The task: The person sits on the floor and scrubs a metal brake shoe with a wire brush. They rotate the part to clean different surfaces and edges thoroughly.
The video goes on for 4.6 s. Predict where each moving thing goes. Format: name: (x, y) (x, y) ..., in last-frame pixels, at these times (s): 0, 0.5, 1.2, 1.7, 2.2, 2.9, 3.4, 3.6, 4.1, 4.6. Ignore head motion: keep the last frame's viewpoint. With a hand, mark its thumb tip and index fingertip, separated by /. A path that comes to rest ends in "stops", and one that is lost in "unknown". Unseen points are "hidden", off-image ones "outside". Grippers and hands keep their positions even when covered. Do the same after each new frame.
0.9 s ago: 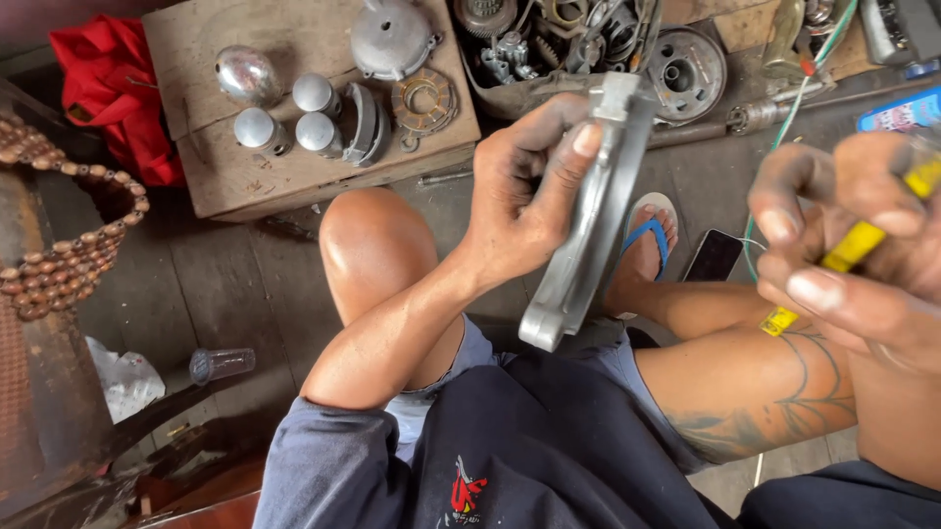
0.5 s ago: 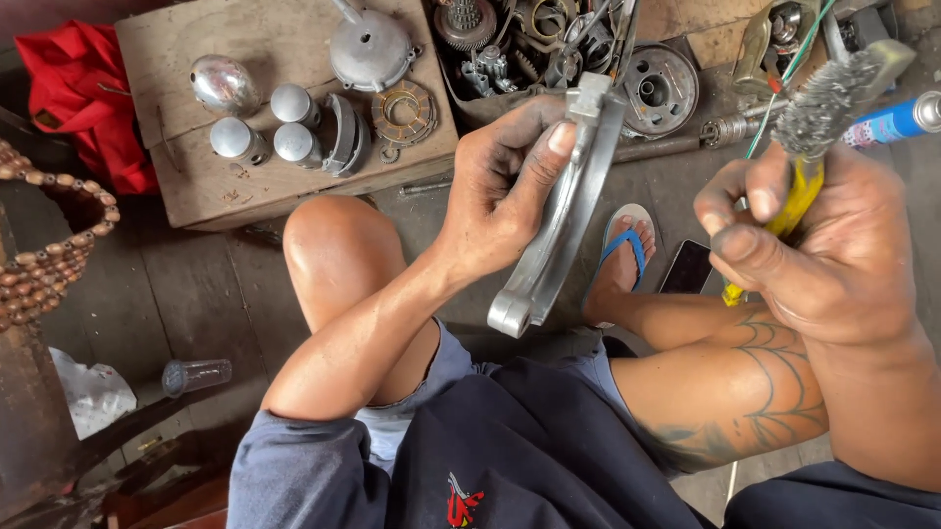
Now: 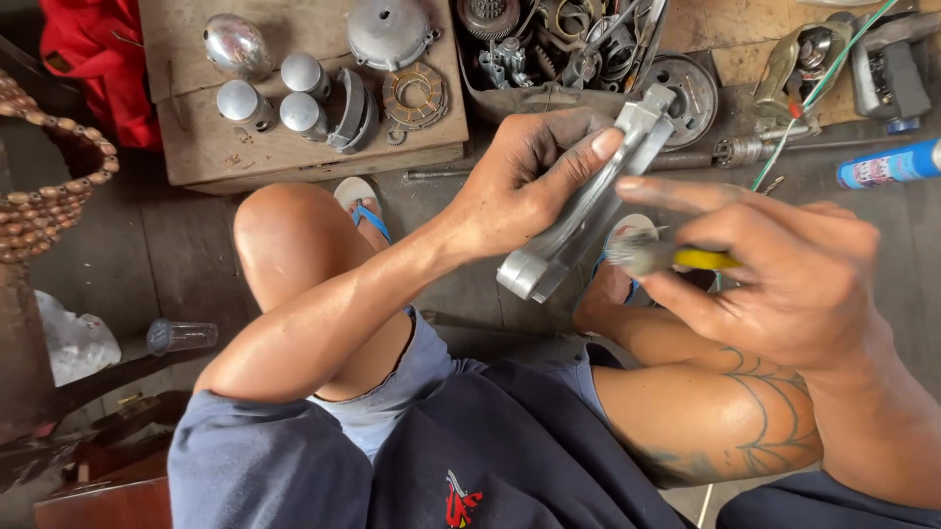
curved metal brake shoe: (588, 198) (577, 241) (546, 124) (533, 100) (522, 91) (507, 174) (515, 173) (520, 148) (535, 133) (515, 137)
yellow-handled wire brush: (688, 259) (612, 306) (708, 245) (709, 325) (552, 185) (624, 195) (614, 183) (601, 180) (613, 157) (571, 182)
left hand: (617, 137)/(567, 181) (628, 169)/(556, 210) (563, 67)/(540, 127) (532, 45)/(520, 110) (523, 62)/(524, 121) (533, 110)/(488, 152) (535, 96)/(555, 100) (541, 73)/(556, 86) (560, 49)/(559, 89) (528, 49)/(537, 94)
right hand: (642, 252)/(679, 247) (600, 303)/(665, 298) (654, 283)/(679, 286) (571, 299)/(606, 277) (558, 312)/(520, 207) (641, 198)/(649, 202) (632, 200)/(633, 199) (613, 203)/(623, 207) (616, 176)/(633, 186) (576, 204)/(583, 194)

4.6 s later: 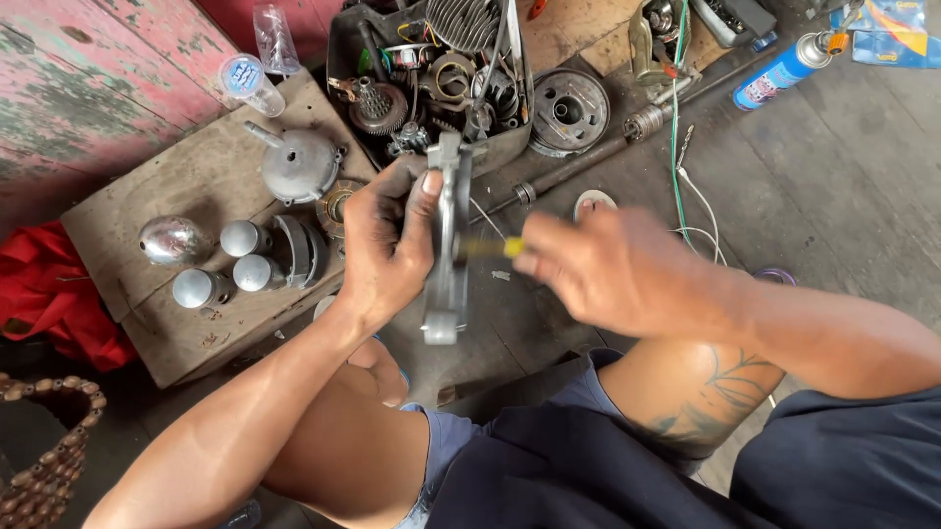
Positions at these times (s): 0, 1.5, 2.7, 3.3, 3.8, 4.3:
curved metal brake shoe: (447, 238) (449, 242) (453, 252) (440, 219) (476, 168) (517, 190)
yellow-handled wire brush: (513, 247) (531, 233) (540, 209) (572, 118) (594, 78) (624, 68)
left hand: (424, 168)/(449, 195) (424, 196)/(430, 234) (437, 203)/(443, 244) (415, 179)/(422, 213) (410, 170)/(383, 142) (498, 251)/(487, 192)
right hand: (526, 265)/(529, 250) (553, 245)/(560, 248) (560, 224)/(574, 221) (580, 132)/(592, 159) (547, 136)/(578, 107) (584, 104)/(603, 86)

